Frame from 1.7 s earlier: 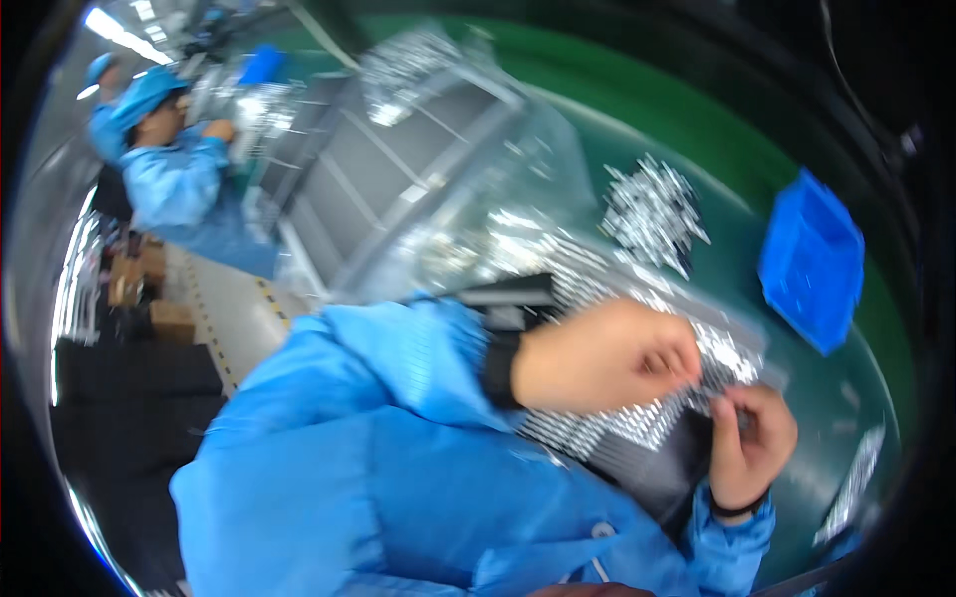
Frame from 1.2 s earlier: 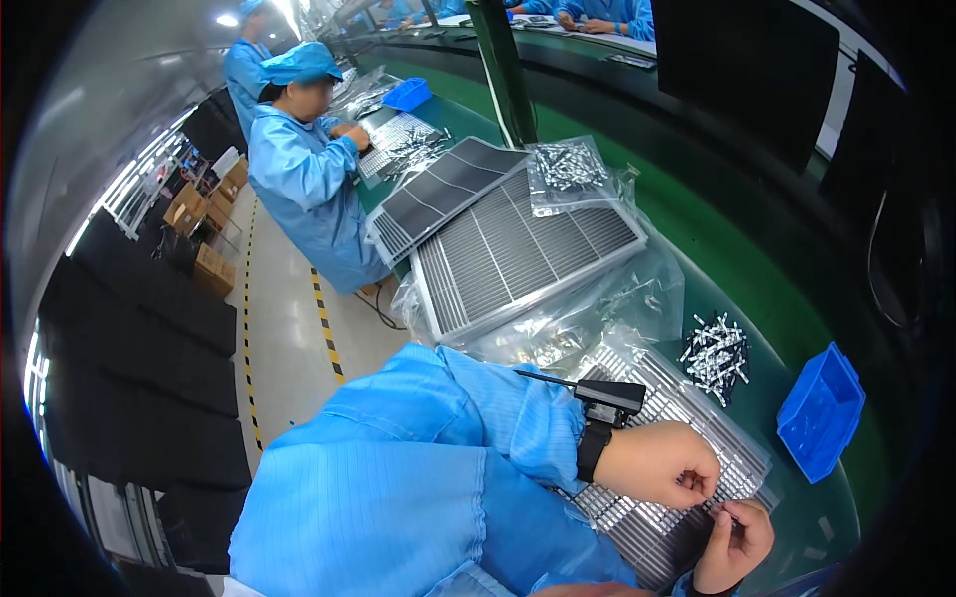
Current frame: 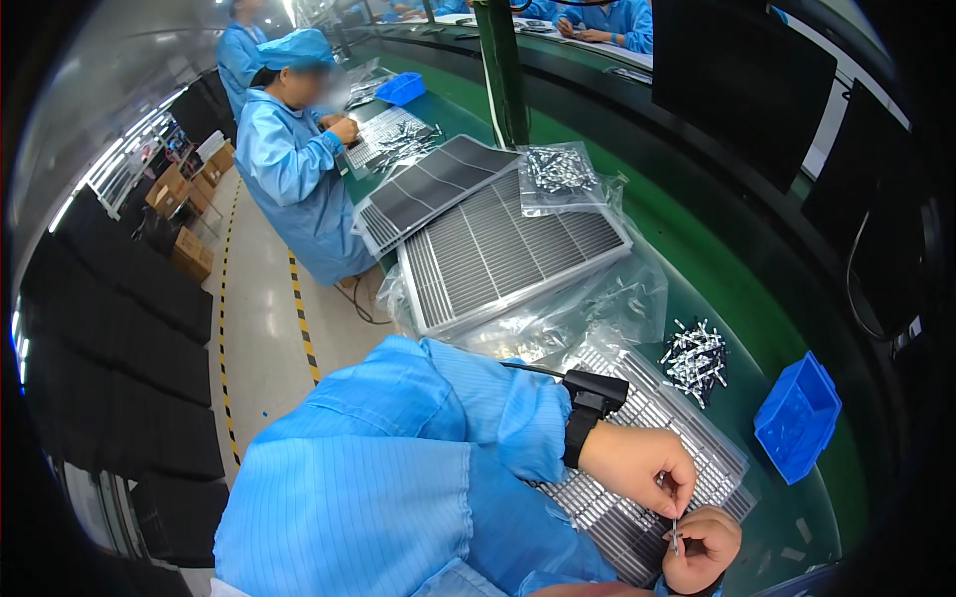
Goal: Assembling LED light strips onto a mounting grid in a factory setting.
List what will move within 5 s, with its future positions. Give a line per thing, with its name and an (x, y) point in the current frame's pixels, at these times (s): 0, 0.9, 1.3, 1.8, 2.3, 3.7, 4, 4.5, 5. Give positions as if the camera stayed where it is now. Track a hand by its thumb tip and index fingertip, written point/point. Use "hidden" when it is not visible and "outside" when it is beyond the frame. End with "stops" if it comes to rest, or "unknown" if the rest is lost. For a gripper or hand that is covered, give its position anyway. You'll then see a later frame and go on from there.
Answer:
white LED strip with black back: (675, 533) (712, 496) (706, 493) (678, 488) (670, 497) (673, 489) stops
left hand: (662, 518)/(669, 515) (691, 484)/(689, 479) (690, 482)/(691, 469) (645, 458)/(669, 458) (645, 442)/(668, 443) (642, 446)/(666, 444) (641, 446)/(667, 445) (647, 443)/(673, 447) (652, 443)/(679, 447)
right hand: (671, 537)/(678, 530) (710, 502)/(719, 495) (719, 504)/(724, 500) (702, 484)/(708, 475) (689, 475)/(698, 459) (687, 472)/(693, 454) (686, 472)/(692, 454) (692, 471)/(699, 459) (697, 473)/(705, 458)

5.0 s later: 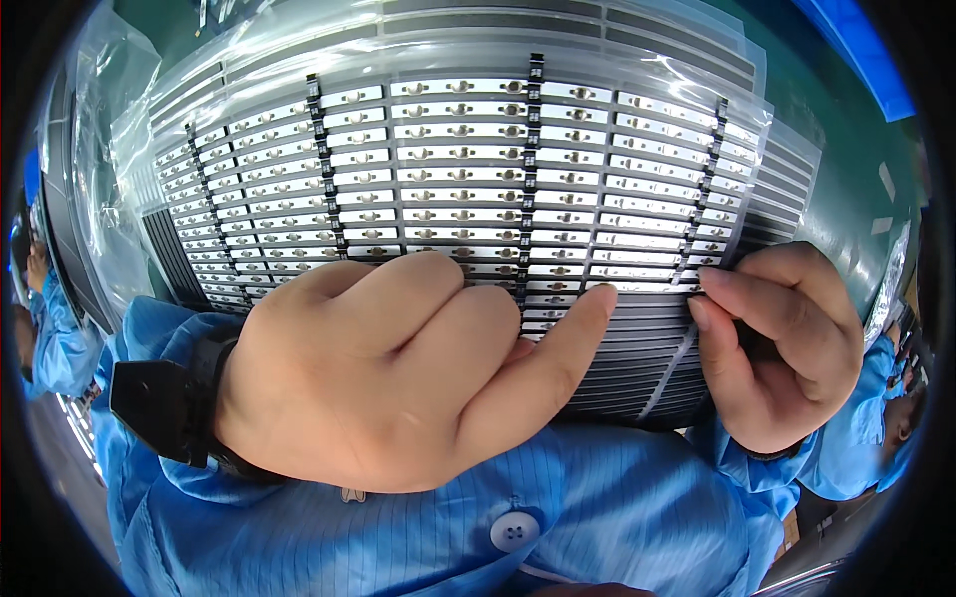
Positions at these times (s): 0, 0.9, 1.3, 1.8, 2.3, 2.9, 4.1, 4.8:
left hand: (479, 326)/(586, 301) (466, 338)/(597, 292) (468, 341)/(600, 291) (468, 344)/(605, 293) (449, 430)/(547, 398) (103, 181)/(74, 132) unknown
right hand: (705, 311)/(715, 278) (711, 347)/(720, 309) (715, 340)/(722, 306) (706, 353)/(705, 314) (739, 415)/(743, 392) outside outside outside

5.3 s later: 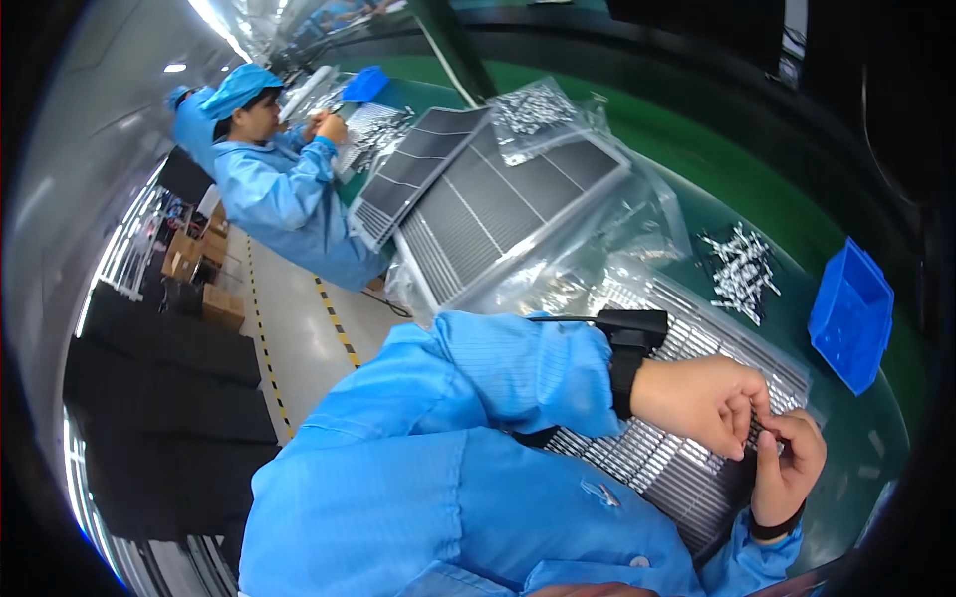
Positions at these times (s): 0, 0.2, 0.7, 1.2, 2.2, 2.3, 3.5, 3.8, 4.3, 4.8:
white LED strip with black back: (763, 422) (761, 432) (739, 413) (747, 465) (765, 448) (766, 447) (745, 406) (739, 401) (733, 392) (733, 392)
left hand: (732, 456)/(755, 425) (737, 452)/(753, 427) (741, 445)/(743, 432) (727, 454)/(743, 450) (744, 444)/(751, 436) (742, 443)/(749, 435) (695, 407)/(713, 398) (689, 390)/(718, 387) stops
right hand: (762, 434)/(765, 425) (763, 438)/(774, 424) (753, 450)/(756, 451) (749, 460)/(756, 463) (774, 463)/(783, 446) (773, 461)/(781, 446) (756, 417)/(763, 409) (750, 411)/(756, 400) (742, 411)/(749, 399) (742, 410)/(748, 398)

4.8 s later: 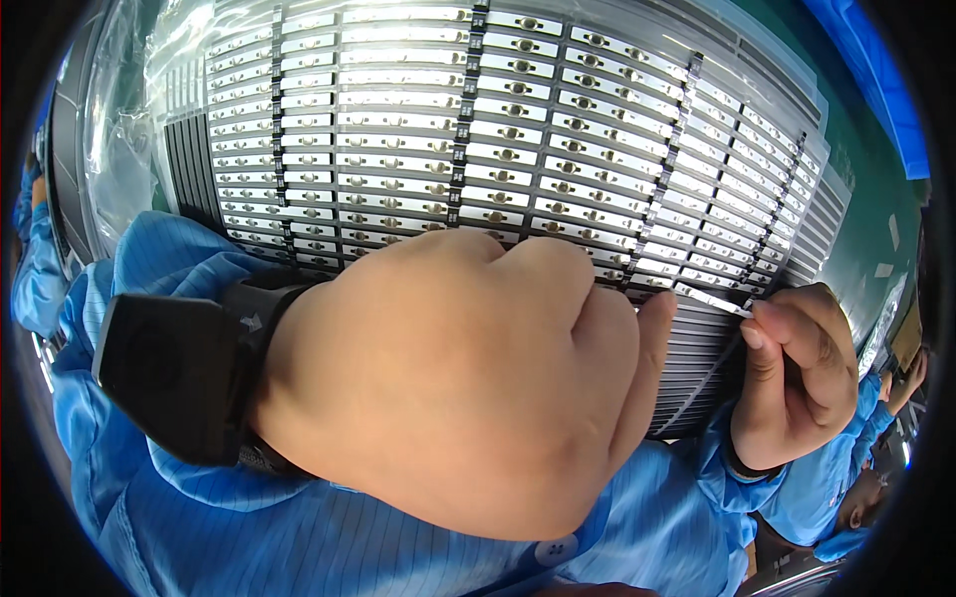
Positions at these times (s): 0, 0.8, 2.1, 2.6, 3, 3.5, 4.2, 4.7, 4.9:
white LED strip with black back: (713, 300) (716, 291) (736, 281) (729, 282) (730, 281) (736, 280) (739, 304) (729, 311) (741, 325)
left hand: (564, 333)/(636, 306) (560, 331)/(666, 296) (601, 293)/(714, 277) (597, 304)/(710, 275) (605, 301)/(716, 274) (588, 299)/(713, 275) (603, 352)/(735, 329) unknown
right hand: (737, 322)/(757, 306) (742, 310)/(763, 291) (807, 315)/(803, 280) (784, 319)/(787, 284) (786, 313)/(789, 283) (810, 314)/(818, 268) (802, 361)/(814, 336) (784, 361)/(796, 374) (786, 366)/(800, 377)

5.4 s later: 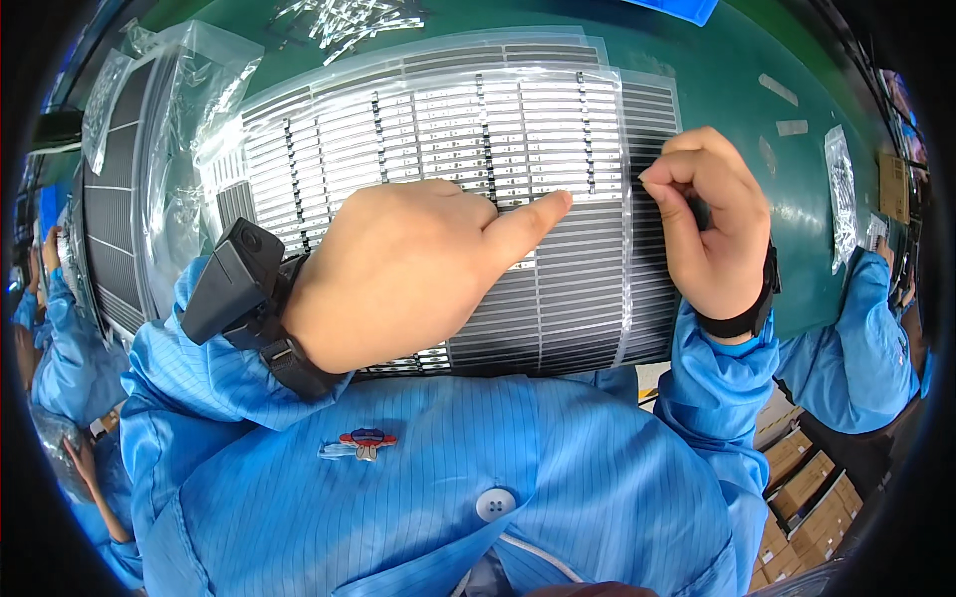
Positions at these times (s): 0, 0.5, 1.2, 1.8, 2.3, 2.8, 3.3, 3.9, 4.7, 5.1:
white LED strip with black back: (595, 197) (596, 194) (620, 219) (611, 221) stops
white LED strip with black back: hidden hidden hidden hidden (227, 49) (481, 224) (469, 229) (470, 239) (507, 219) (527, 209)
thin blue backing film: hidden hidden hidden hidden hidden hidden (349, 240) (356, 233) (377, 333) (420, 230)
right hand: (652, 192)/(654, 183) (641, 193)/(643, 187) (628, 296)/(613, 279) (439, 373)/(419, 363) (513, 218)/(499, 209) (492, 248)/(495, 259) (525, 223)/(502, 217) (534, 264)/(508, 246) (510, 325)/(526, 316) (526, 245)/(537, 183)

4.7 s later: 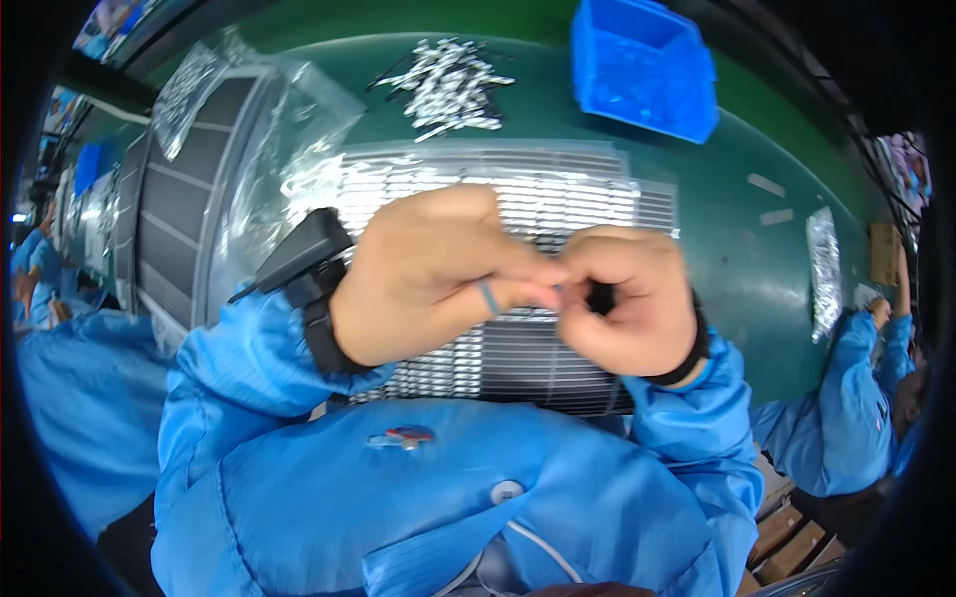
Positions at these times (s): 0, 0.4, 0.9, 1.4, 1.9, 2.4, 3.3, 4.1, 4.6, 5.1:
white LED strip with black back: (564, 245) (574, 240) (551, 247) (612, 271) (584, 256) (570, 245) (571, 246) (568, 246) (575, 242) (583, 239)
thin blue backing film: (488, 297) (518, 244) (494, 248) (529, 228) (551, 265) (556, 255) (557, 254) (555, 253) (564, 252) (574, 250)
left hand: (533, 311)/(552, 275) (553, 247)/(540, 243) (530, 268)/(518, 256) (532, 275)/(535, 265) (503, 295)/(525, 271) (517, 274)/(523, 256) (523, 273)/(511, 265) (518, 272)/(510, 264) (520, 270)/(540, 247) (513, 272)/(550, 245)
right hand: (557, 310)/(570, 300) (572, 260)/(583, 225) (612, 247)/(617, 238) (643, 277)/(646, 269) (609, 259)/(608, 244) (600, 253)/(599, 237) (601, 256)/(598, 240) (600, 254)/(595, 238) (605, 253)/(600, 235) (610, 251)/(607, 230)

